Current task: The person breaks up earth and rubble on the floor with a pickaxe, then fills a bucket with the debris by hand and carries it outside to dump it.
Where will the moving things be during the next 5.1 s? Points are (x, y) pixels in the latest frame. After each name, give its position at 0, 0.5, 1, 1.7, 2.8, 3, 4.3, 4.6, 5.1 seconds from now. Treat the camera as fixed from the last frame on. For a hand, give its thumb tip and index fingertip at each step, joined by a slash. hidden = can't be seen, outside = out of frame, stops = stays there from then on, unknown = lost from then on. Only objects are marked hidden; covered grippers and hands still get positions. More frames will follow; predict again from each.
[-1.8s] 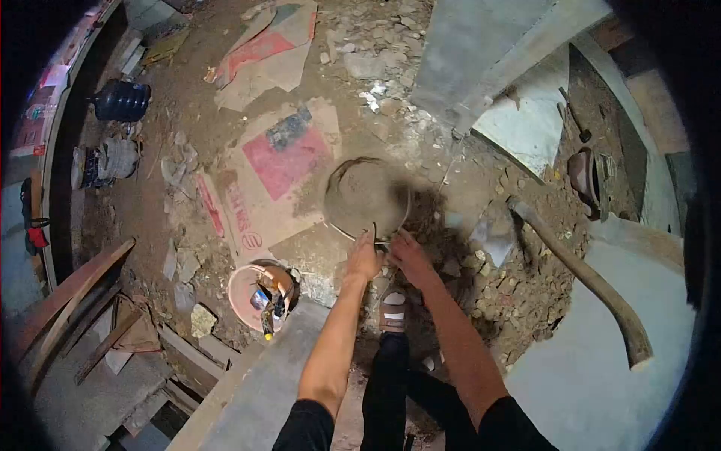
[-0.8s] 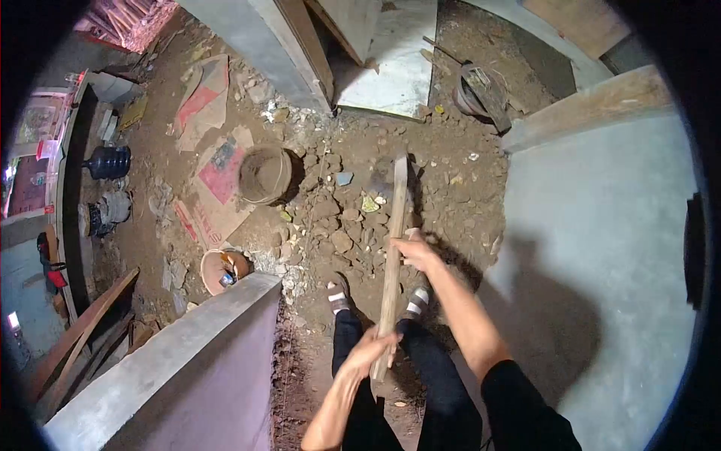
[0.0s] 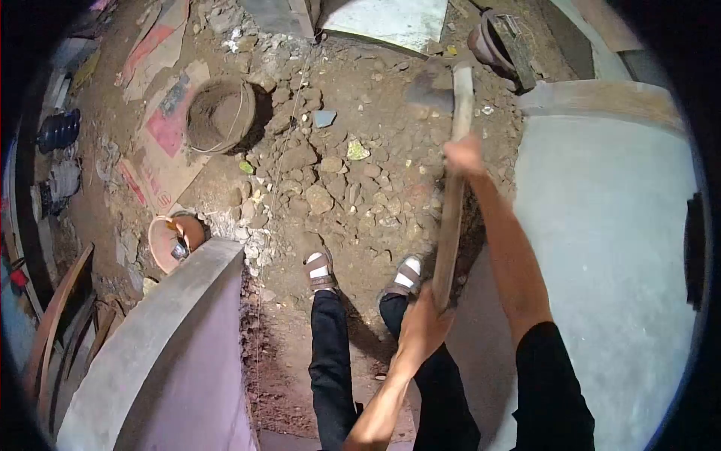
hoe with long wooden handle: (455, 175) (418, 245) (430, 237) (393, 234) (268, 159) (341, 147) (501, 151) (493, 153) (479, 193)
left hand: (450, 311)/(433, 292) (414, 402)/(395, 379) (438, 426)/(409, 397) outside (256, 362)/(248, 347) (292, 357)/(279, 337) (433, 249)/(431, 239) (432, 250)/(436, 240) (424, 301)/(421, 290)
right hand: (442, 146)/(456, 140) (406, 223)/(412, 222) (414, 209)/(415, 214) (396, 192)/(406, 199) (226, 158)/(268, 134) (303, 126)/(337, 111) (504, 140)/(525, 142) (498, 129)/(511, 128) (481, 186)/(497, 179)

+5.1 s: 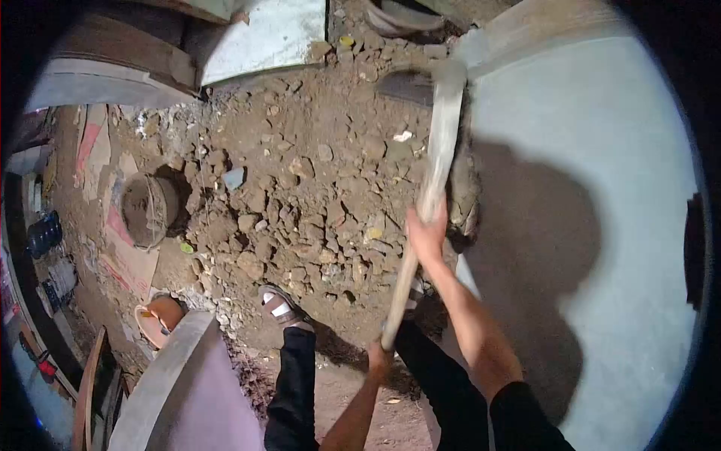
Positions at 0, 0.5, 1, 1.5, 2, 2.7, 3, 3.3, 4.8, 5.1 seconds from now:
hoe with long wooden handle: (428, 203) (408, 195) (441, 165) (422, 251) (425, 240) (384, 313) (384, 236) (337, 277) (173, 272) (193, 305)
left hand: (391, 342)/(386, 330) (393, 347)/(385, 337) (405, 314)/(402, 305) (387, 387)/(381, 381) (391, 398)/(378, 390) outside (337, 430)/(323, 407) outside (185, 444)/(169, 423) outside
right hand: (411, 206)/(435, 186) (390, 192)/(413, 168) (429, 154)/(454, 137) (400, 261)/(418, 241) (418, 210)/(420, 205) (380, 262)/(376, 263) (388, 153)/(389, 160) (339, 205)/(348, 201) (211, 169)/(223, 175) (212, 246)/(219, 251)

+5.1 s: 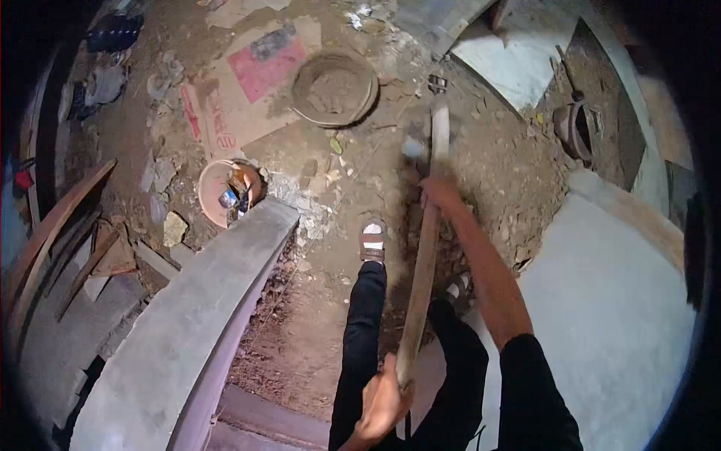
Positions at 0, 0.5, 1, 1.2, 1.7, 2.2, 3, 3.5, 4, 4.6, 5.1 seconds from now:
hoe with long wooden handle: (430, 220) (427, 238) (470, 249) (506, 260) (324, 188) (471, 193) (504, 274) (548, 288) (318, 196) (469, 176) (460, 268)
left hand: (406, 384)/(392, 364) (405, 405)/(386, 386) (421, 407)/(421, 388) outside/(456, 449) (232, 402)/(226, 396) (409, 339)/(399, 324) (497, 390)/(486, 392) outside (255, 392)/(236, 373) (403, 315)/(396, 305) (432, 402)/(421, 389)
right hand: (426, 180)/(426, 186) (419, 194)/(419, 192) (465, 187)/(465, 193) (498, 191)/(503, 201) (345, 124)/(346, 133) (472, 150)/(475, 155) (487, 221)/(489, 226) (505, 203)/(515, 215) (336, 126)/(335, 132) (469, 143)/(478, 138) (457, 217)/(452, 218)

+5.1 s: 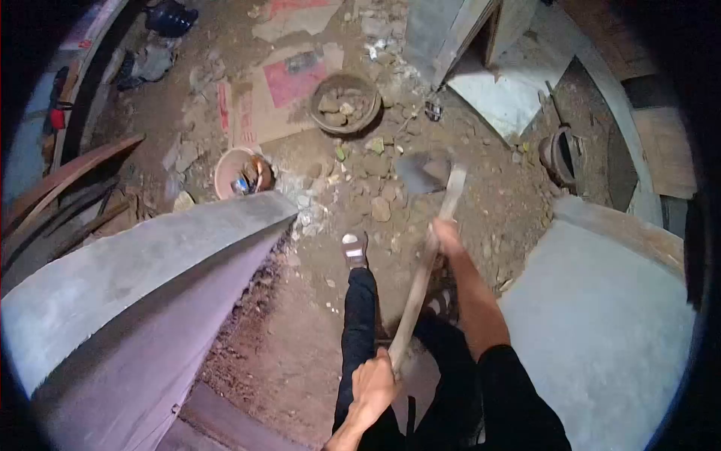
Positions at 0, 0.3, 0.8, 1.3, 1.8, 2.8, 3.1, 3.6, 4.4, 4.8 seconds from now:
hoe with long wooden handle: (431, 248) (428, 233) (406, 252) (412, 223) (366, 168) (445, 212) (476, 224) (477, 188) (498, 199) (498, 199)
left hand: (394, 373)/(383, 356) (368, 345)/(363, 328) (366, 359)/(351, 340) (380, 274)/(382, 248) (87, 198)/(103, 118) (385, 334)/(378, 306) (525, 287)/(515, 297) (387, 311)/(394, 308) (293, 163)/(300, 163) (287, 178)/(292, 178)
right hand: (435, 215)/(431, 217) (437, 200)/(446, 200) (401, 213)/(400, 218) (425, 185)/(423, 187) (389, 113)/(391, 119) (445, 177)/(451, 176) (492, 217)/(488, 201) (542, 212)/(523, 198) (355, 146)/(357, 145) (350, 119)/(346, 119)

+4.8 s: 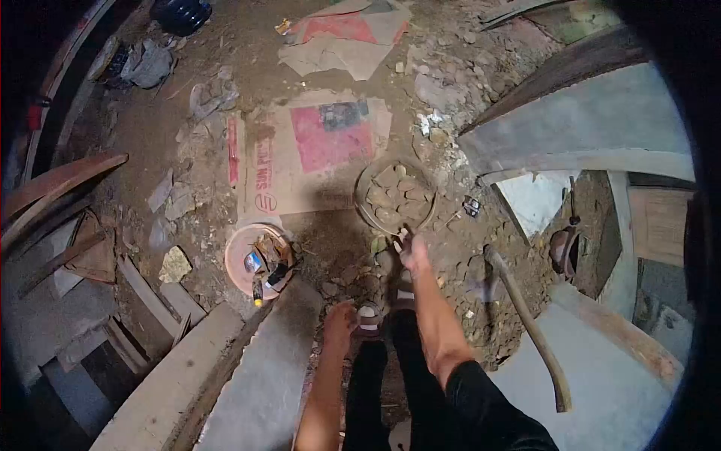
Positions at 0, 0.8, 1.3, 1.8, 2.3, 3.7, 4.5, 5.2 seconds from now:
left hand: (347, 304)/(350, 302) (472, 377)/(463, 332) unknown

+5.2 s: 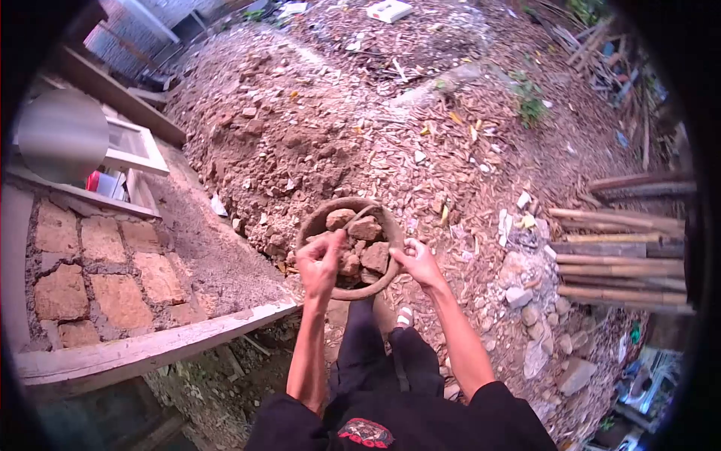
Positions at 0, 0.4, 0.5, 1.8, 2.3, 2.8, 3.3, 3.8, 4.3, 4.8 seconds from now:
muddy bucket with wire handle: (350, 248) (344, 199) (336, 177) (265, 54) (292, 112) (290, 203) (287, 344) (256, 423) outside (145, 430)
left hand: (343, 234)/(346, 250) (333, 189)/(321, 199) (340, 189)/(325, 179) (271, 75)/(273, 83) (316, 128)/(302, 130) (273, 214)/(279, 225) (272, 350)/(279, 360) (240, 428)/(248, 432) outside (146, 439)/(144, 438)
right hand: (395, 249)/(397, 249) (370, 200)/(374, 199) (347, 174)/(353, 175) (244, 62)/(252, 56) (313, 94)/(321, 95) (325, 175)/(330, 175) (312, 300)/(313, 296) (271, 398)/(272, 390) (198, 436)/(198, 426) (150, 418)/(151, 414)

